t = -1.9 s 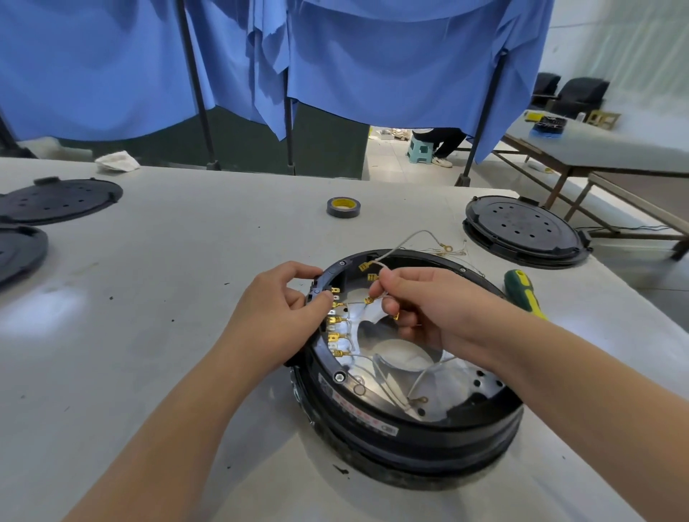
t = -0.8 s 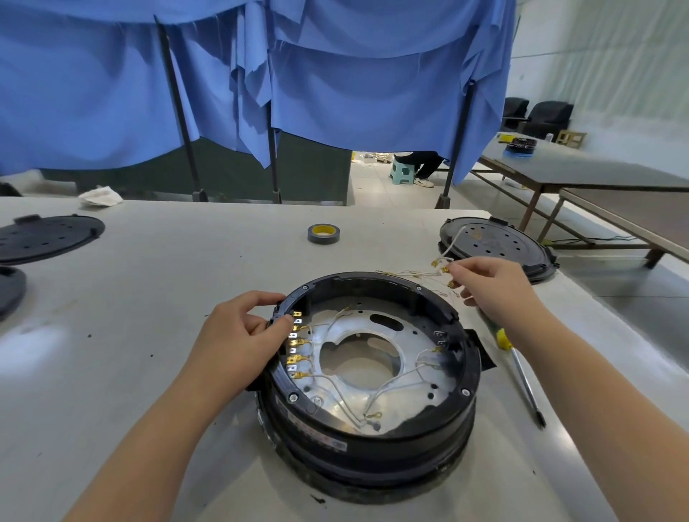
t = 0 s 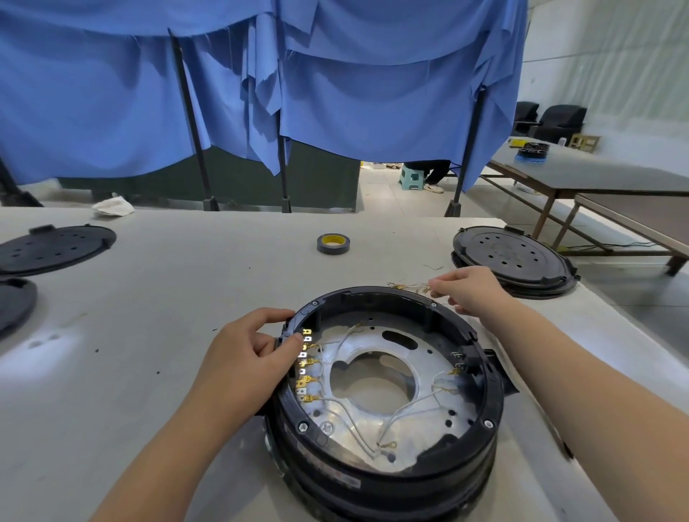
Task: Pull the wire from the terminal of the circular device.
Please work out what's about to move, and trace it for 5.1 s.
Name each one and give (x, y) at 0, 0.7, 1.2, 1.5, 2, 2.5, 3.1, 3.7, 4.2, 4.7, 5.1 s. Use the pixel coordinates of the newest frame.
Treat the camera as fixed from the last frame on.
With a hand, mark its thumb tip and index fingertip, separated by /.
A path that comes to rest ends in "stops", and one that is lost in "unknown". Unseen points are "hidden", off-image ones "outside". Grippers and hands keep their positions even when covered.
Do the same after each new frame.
right hand: (429, 280)/(430, 286) (428, 267)/(418, 270) (319, 337)/(315, 340) (317, 339)/(312, 338) (305, 346)/(303, 349) (313, 346)/(307, 352) (316, 348)/(310, 353) (321, 345)/(314, 351) (324, 344)/(312, 346) (316, 360)/(306, 342) (321, 345)/(321, 332)

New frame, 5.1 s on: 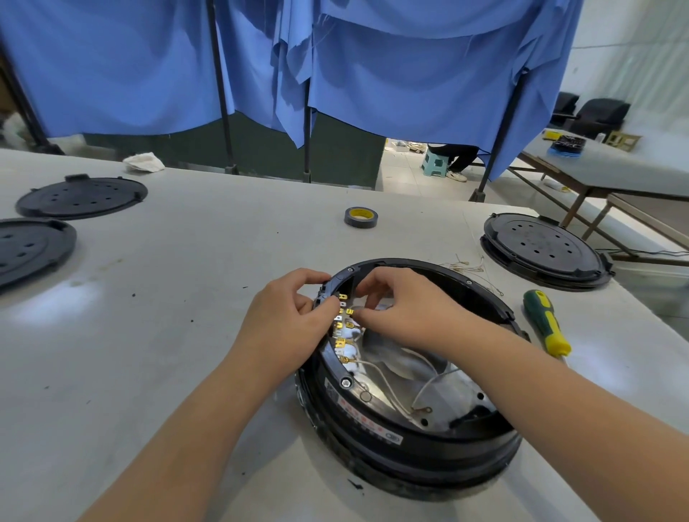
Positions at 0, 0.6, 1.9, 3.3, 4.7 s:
branched white wires with brass connectors: (407, 397) (405, 398) (373, 338) hidden (452, 221)
right hand: (352, 310)/(352, 298) (349, 343)/(337, 338) (344, 340)/(348, 344) (341, 351)/(350, 360) (445, 208)/(442, 212)

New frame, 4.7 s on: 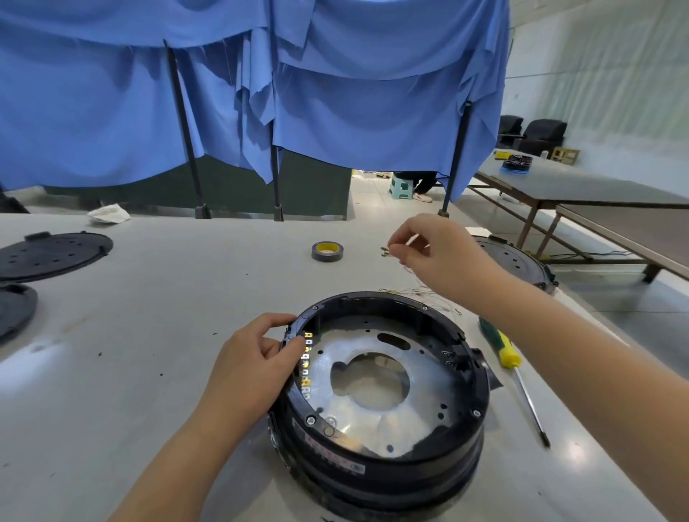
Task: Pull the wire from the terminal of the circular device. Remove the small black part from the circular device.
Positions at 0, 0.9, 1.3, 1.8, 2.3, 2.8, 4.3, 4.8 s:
round black device housing: (379, 400) (379, 400) (379, 400) (352, 401) (351, 402) (346, 400) stops
branched white wires with brass connectors: (401, 255) (418, 286) stops
small black power socket: (460, 358) (460, 358) (460, 358) (460, 358) (460, 358) (460, 358) (446, 356) (445, 357)
left hand: (301, 335)/(304, 322) (295, 332)/(300, 312) (295, 334)/(301, 318) (274, 332)/(276, 319) (434, 307)/(412, 343) (451, 332)/(429, 385) (438, 316)/(429, 373) (445, 332)/(421, 361)
right hand: (392, 244)/(390, 249) (393, 296)/(390, 295) (412, 283)/(403, 285) (439, 316)/(417, 311) (448, 311)/(421, 315) stops

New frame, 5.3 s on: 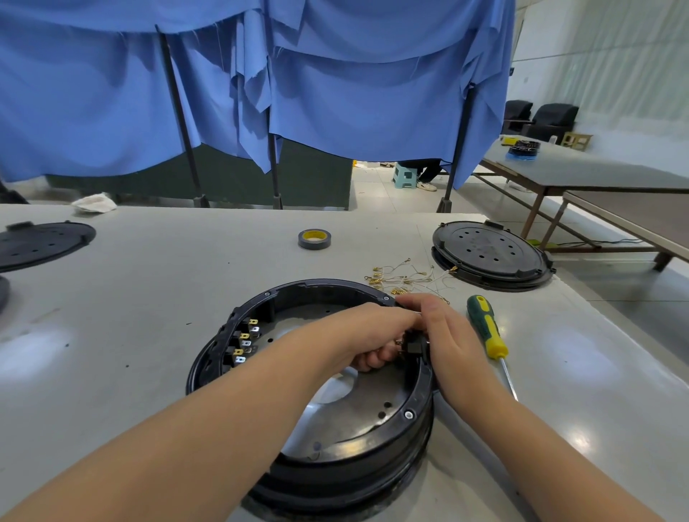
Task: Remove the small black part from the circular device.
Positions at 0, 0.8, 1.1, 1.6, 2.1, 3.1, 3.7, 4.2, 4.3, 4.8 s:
small black power socket: (415, 344) (412, 343) (411, 343) (411, 330) (405, 324) (403, 314) (410, 291) (436, 300) (432, 308) (427, 302)
left hand: (424, 320)/(398, 335) (424, 316)/(408, 358) (423, 313)/(403, 356) (416, 318)/(400, 343) (426, 303)/(402, 337) (375, 365)/(351, 291) (378, 401)/(361, 321) stops
right hand: (426, 301)/(394, 299) (427, 300)/(395, 298) (430, 298)/(396, 299) (432, 298)/(396, 301) (413, 313)/(403, 297) (403, 315)/(398, 308) (417, 267)/(401, 294) (425, 313)/(441, 296) (422, 324)/(435, 305) (426, 303)/(431, 291)

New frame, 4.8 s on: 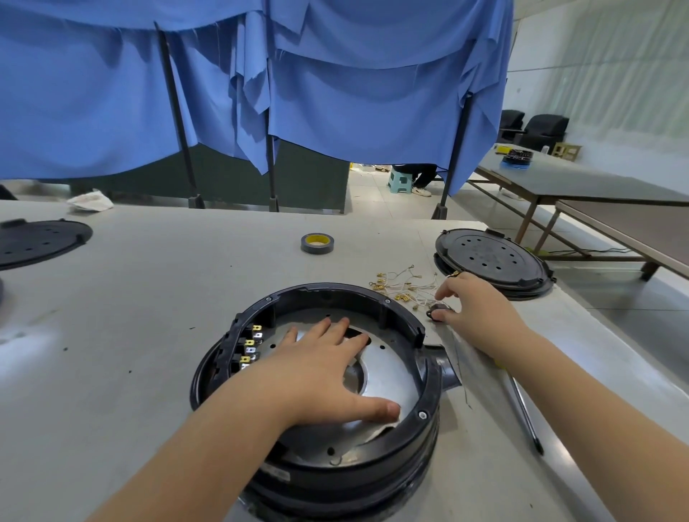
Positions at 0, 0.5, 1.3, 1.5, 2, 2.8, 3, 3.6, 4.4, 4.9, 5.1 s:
round black device housing: (320, 403) (320, 403) (393, 392) (394, 391) (378, 404) stops
left hand: (392, 408)/(370, 326) (348, 306)/(348, 299) (293, 329)/(306, 312) (297, 330)/(301, 310) (290, 339)/(297, 344) (302, 343)/(296, 361) (305, 344)/(297, 360) (304, 344)/(298, 363) (289, 374)/(292, 364) (292, 378)/(285, 376) (291, 379)/(282, 378)
right hand: (432, 310)/(437, 299) (396, 335)/(408, 323) (438, 310)/(421, 311) (435, 304)/(423, 289) (311, 333)/(309, 345) (307, 345)/(324, 359) (307, 347)/(325, 358) (302, 339)/(325, 362) (289, 342)/(334, 366) (290, 341)/(319, 367) (292, 341)/(333, 363)

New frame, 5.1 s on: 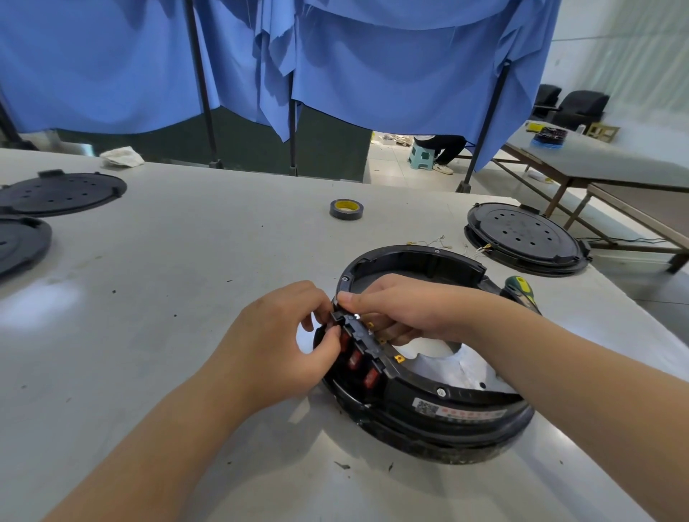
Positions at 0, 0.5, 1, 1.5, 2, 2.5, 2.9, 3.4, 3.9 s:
small black switch with red rocker: (332, 326) (327, 325) (323, 312) (288, 286) (281, 298) (283, 296) stops
left hand: (336, 329)/(326, 328) (333, 331)/(326, 330) (315, 310)/(312, 317) (288, 279)/(289, 278) (279, 291)/(278, 288) (339, 315)/(338, 312) (357, 333)/(338, 341) (350, 351)/(337, 347) (353, 329)/(342, 339)
right hand: (333, 296)/(376, 318) (333, 295)/(384, 323) (332, 294)/(370, 327) (330, 289)/(371, 328) (367, 314)/(379, 347) (361, 317)/(379, 343) (355, 313)/(380, 341) (355, 318)/(370, 336) (360, 318)/(372, 335)

